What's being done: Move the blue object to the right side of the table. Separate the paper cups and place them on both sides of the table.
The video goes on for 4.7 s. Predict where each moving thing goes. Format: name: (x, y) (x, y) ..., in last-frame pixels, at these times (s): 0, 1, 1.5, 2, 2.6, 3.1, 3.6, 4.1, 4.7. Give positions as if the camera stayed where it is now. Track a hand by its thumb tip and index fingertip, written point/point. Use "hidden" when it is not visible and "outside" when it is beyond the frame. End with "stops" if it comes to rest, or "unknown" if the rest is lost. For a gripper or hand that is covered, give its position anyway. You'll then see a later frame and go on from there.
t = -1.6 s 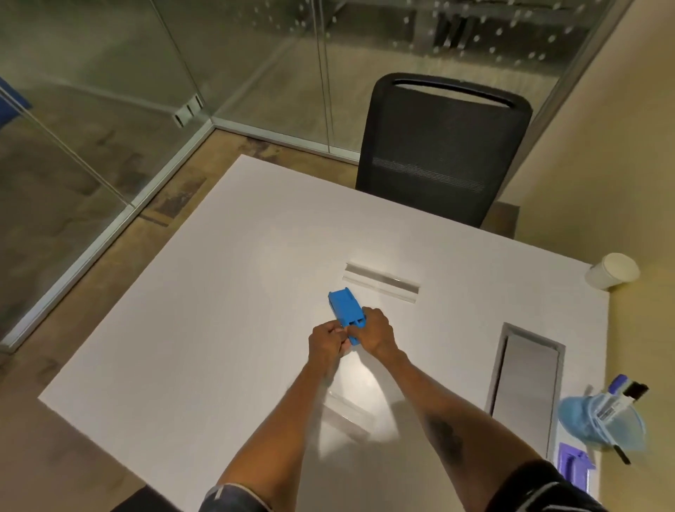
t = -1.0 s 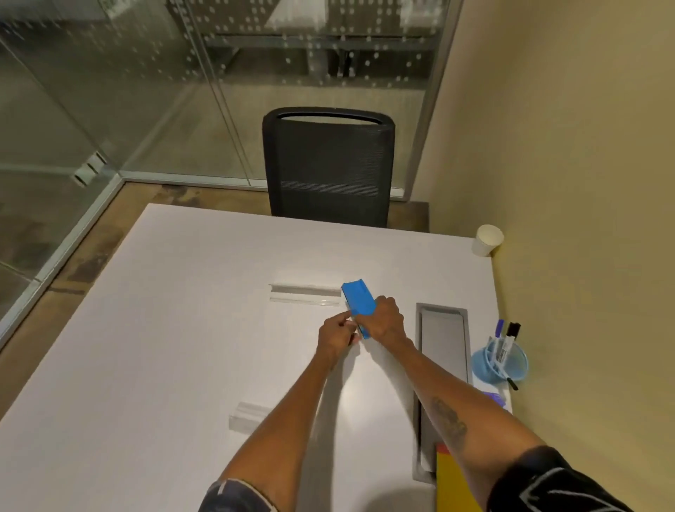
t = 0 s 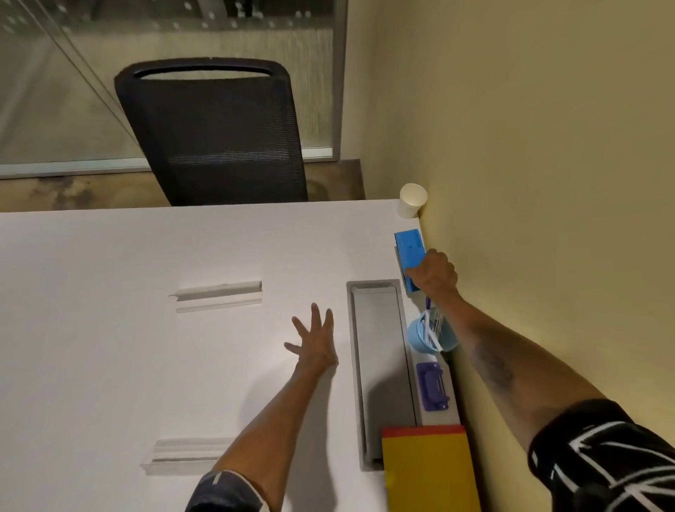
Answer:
blue plastic stapler: (410, 257) (417, 280) (416, 281) (416, 281) (419, 287) stops
white paper cup: (410, 204) (410, 204) (410, 204) (410, 204) (410, 204) (410, 204) (409, 203) (400, 215) (395, 234)
white paper cup: (412, 196) (412, 196) (412, 196) (412, 196) (412, 196) (412, 196) (411, 198) (402, 208) (397, 227)
left hand: (334, 361)/(329, 312) (341, 365)/(331, 310) (340, 364)/(331, 309) (339, 364)/(331, 309) (341, 365)/(327, 301) (341, 363)/(326, 301) (340, 362)/(326, 301) (340, 363)/(326, 300) (331, 345)/(324, 315)
right hand: (407, 272)/(427, 264) (411, 295)/(428, 286) (411, 299)/(427, 290) (411, 292)/(431, 285) (415, 238)/(427, 231) (417, 216)/(423, 201) (415, 211)/(415, 207) (407, 220)/(409, 218) (403, 240)/(405, 237)

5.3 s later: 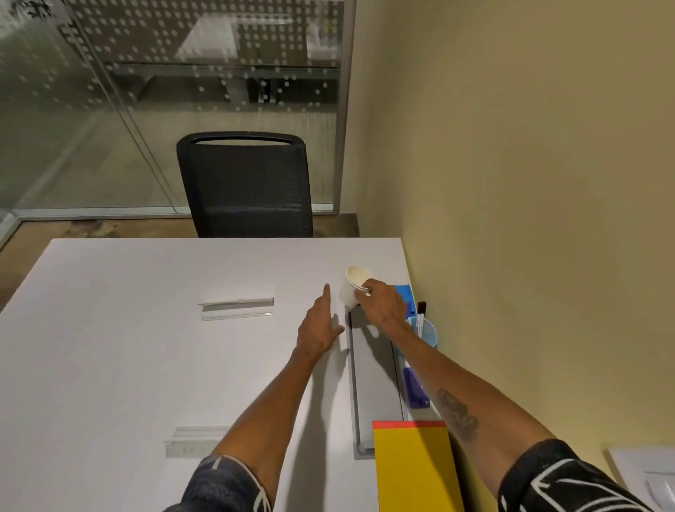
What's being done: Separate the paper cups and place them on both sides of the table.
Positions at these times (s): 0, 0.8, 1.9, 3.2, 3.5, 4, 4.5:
white paper cup: (354, 288) (318, 350) (295, 448) outside outside outside outside
white paper cup: (358, 280) (319, 342) (296, 442) outside outside outside outside
left hand: (346, 325)/(326, 285) (335, 358)/(314, 337) (314, 457)/(282, 431) outside outside outside outside
right hand: (362, 291)/(365, 289) (324, 353)/(322, 350) (297, 440)/(296, 436) outside outside outside outside

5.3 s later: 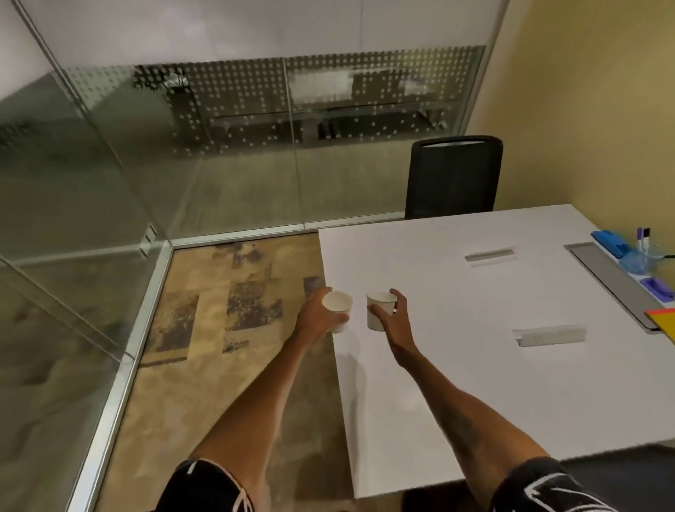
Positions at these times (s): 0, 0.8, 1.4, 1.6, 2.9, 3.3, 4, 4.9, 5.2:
white paper cup: (336, 308) (352, 254) (434, 262) (461, 268) (472, 278) (472, 277) (458, 254) stops
white paper cup: (381, 309) (384, 280) (455, 304) (480, 314) (502, 329) stops
left hand: (350, 316)/(331, 290) (350, 258)/(354, 238) (432, 265)/(442, 249) (458, 270)/(470, 256) (463, 276)/(481, 268) (463, 274)/(481, 267) (450, 252)/(466, 244) (456, 247)/(468, 241) (455, 249)/(466, 241)
right hand: (370, 306)/(390, 290) (367, 266)/(392, 266) (441, 284)/(464, 293) (468, 292)/(497, 306) (495, 308)/(519, 316) (487, 309)/(518, 315) (472, 275)/(492, 277) (461, 277)/(461, 281) (459, 278)/(459, 281)

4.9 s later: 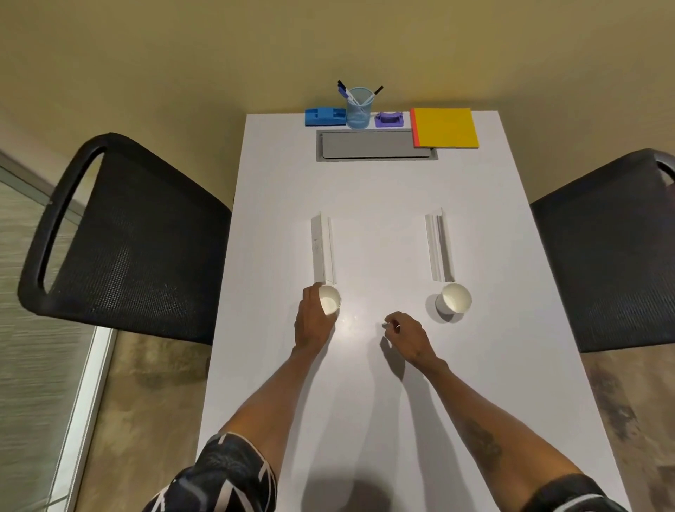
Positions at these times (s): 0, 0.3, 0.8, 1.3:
left hand: (336, 312)/(324, 286) (337, 314)/(322, 288) (350, 332)/(318, 289) (350, 347)/(316, 308)
right hand: (392, 328)/(389, 325) (392, 330)/(389, 328) (397, 330)/(394, 322) (404, 350)/(405, 333)

